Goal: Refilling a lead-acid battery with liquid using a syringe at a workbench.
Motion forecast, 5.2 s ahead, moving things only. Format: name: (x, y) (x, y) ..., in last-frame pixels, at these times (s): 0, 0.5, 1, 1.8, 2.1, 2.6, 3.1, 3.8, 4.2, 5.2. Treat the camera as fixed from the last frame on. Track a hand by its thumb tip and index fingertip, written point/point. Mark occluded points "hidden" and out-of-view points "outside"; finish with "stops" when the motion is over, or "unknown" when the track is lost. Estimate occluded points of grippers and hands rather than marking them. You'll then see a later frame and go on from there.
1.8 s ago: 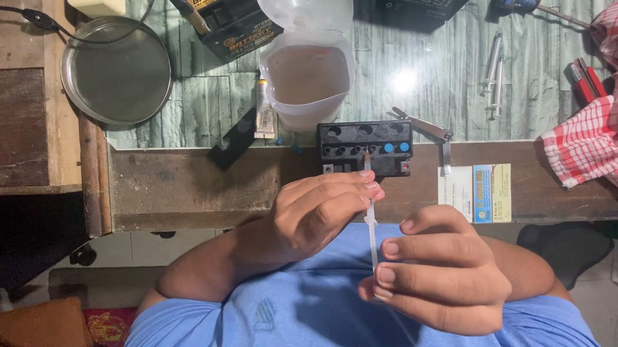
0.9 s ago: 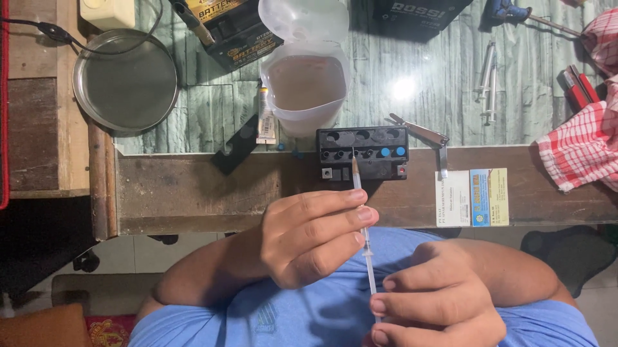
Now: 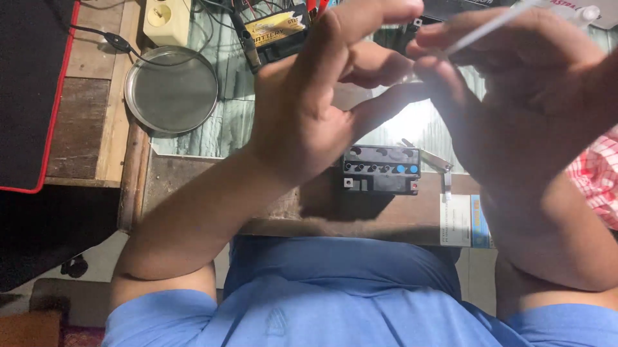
thin clear syringe with needle: (425, 67) (402, 31) (406, 38) (395, 47) (388, 54) (383, 59) (418, 27) hidden hidden hidden
left hand: (426, 91)/(400, 13) (265, 41)/(277, 24) (274, 47)/(283, 36) (273, 46)/(285, 42) (274, 49)/(286, 42) (278, 48)/(293, 47) (360, 43)/(344, 39) (303, 174)/(297, 157) (302, 166)/(299, 158) (361, 208)/(355, 213)
right hand: (416, 56)/(452, 48) outside/(452, 6) (409, 10)/outside (392, 1)/(422, 20) (381, 23)/(419, 23) (372, 24)/(407, 28) outside/(443, 21) (513, 83)/(501, 89) (470, 136)/(464, 128) (451, 156)/(442, 149)

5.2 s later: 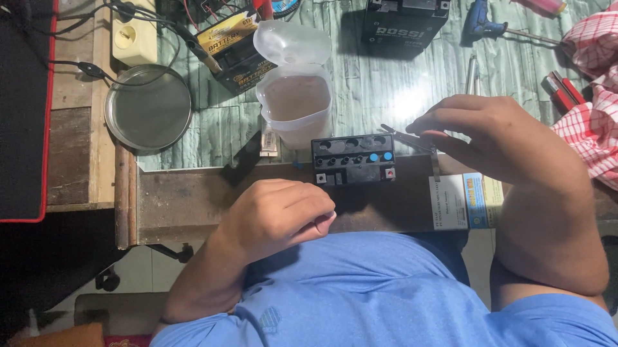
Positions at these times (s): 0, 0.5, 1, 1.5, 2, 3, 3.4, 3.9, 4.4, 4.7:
thin clear syringe with needle: hidden hidden hidden hidden (384, 231) (359, 216) stops
left hand: (331, 207)/(324, 213) (339, 192)/(345, 183) (355, 161)/(367, 159) (339, 168)/(350, 164) (334, 226)/(331, 226) (362, 222)/(350, 240) (363, 222)/(348, 239) (363, 216)/(349, 235) stops
right hand: (429, 140)/(419, 133) (441, 163)/(440, 165) (448, 146)/(445, 148) (455, 152)/(449, 151) (377, 283)/(392, 288) (356, 254)/(358, 268) (355, 248)/(356, 267) (355, 253)/(357, 267) stops

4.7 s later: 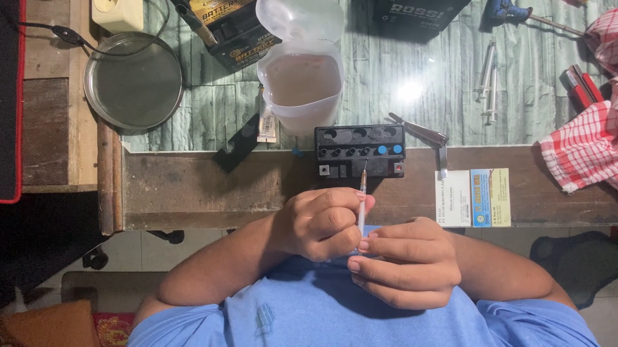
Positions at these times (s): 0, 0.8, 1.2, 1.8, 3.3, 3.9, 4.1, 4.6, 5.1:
thin clear syringe with needle: (362, 218) (361, 234) (360, 232) (359, 231) (435, 24) outside outside outside outside
left hand: (365, 215)/(351, 232) (367, 209)/(347, 231) (368, 219)/(346, 236) (359, 224)/(353, 230) (365, 249)/(339, 239) (408, 268)/(400, 263) (399, 259)/(393, 267) (432, 235)/(429, 241) (265, 263)/(261, 263)
right hand: (356, 255)/(361, 272) (367, 304)/(361, 306) (365, 302)/(364, 308) (367, 259)/(361, 271) (414, 34)/outside (387, 2)/outside outside outside outside

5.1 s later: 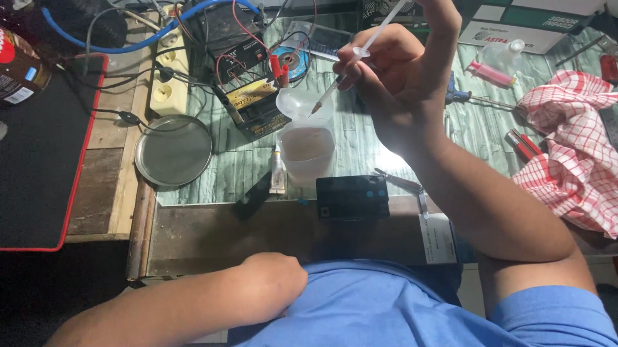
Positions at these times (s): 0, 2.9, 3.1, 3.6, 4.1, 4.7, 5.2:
left hand: (274, 303)/(271, 303) (345, 204)/(355, 197) (351, 202)/(356, 199) (352, 196)/(361, 193) (360, 194)/(361, 193) (363, 196)/(361, 192) (355, 198)/(361, 192)
right hand: (349, 67)/outside (409, 127)/(397, 132) (405, 147)/(390, 148) (392, 155)/(379, 151) (388, 157)/(377, 151) (386, 159)/(374, 156) (387, 159)/(374, 156)

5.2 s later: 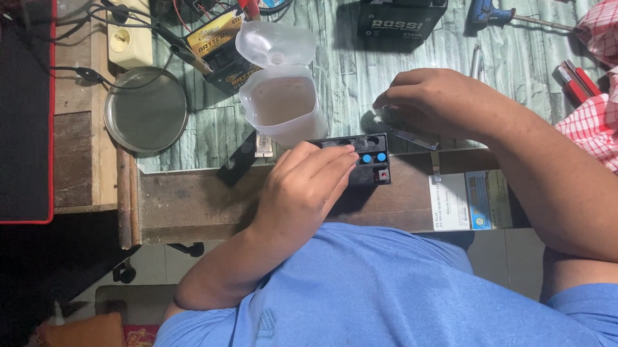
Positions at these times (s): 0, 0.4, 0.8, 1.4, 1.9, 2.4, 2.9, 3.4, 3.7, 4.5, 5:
thin clear syringe with needle: hidden hidden hidden hidden hidden hidden hidden hidden hidden (320, 60) (303, 40)
left hand: (348, 164)/(355, 157) (348, 165)/(354, 160) (358, 182)/(352, 163) (364, 190)/(345, 163) (365, 189)/(346, 161) (373, 191)/(354, 161) (361, 201)/(341, 164) (272, 179)/(256, 181) (8, 191)/(88, 172) (318, 75)/(296, 30) (310, 53)/outside
right hand: (394, 109)/(379, 106) (394, 109)/(379, 106) (393, 110)/(379, 106) (393, 109)/(379, 104) (392, 109)/(379, 106) (393, 108)/(379, 105) (392, 110)/(378, 107) (460, 41)/(461, 34) outside (327, 64)/(346, 44) (292, 40)/(316, 35)

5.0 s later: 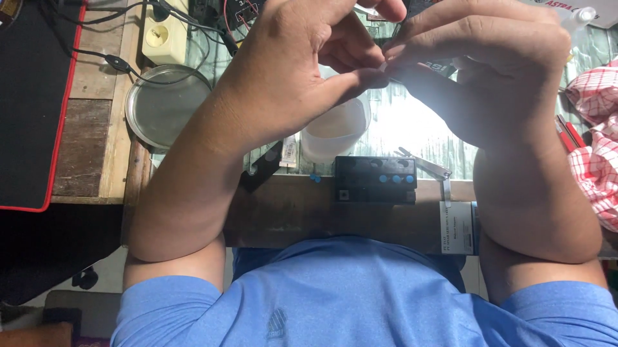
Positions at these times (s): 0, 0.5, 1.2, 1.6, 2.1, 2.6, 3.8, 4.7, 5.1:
thin clear syringe with needle: (383, 67) (380, 69) (383, 71) (382, 74) (384, 75) (385, 76) (409, 79) (457, 151) (457, 154)
left hand: (384, 78)/(397, 20) (371, 78)/(395, 16) (391, 94)/(403, 15) (390, 93)/(401, 19) (392, 100)/(400, 5) (381, 105)/(400, 20) (355, 88)/(363, 45) (318, 226)/(280, 212) (327, 235)/(303, 211)
right hand: (369, 65)/(396, 65) (374, 56)/(393, 56) (433, 23)/(456, 12) (434, 24)/outside (415, 30)/outside (421, 27)/outside (496, 25)/(408, 22) (532, 156)/(459, 159) (536, 134)/(482, 145)

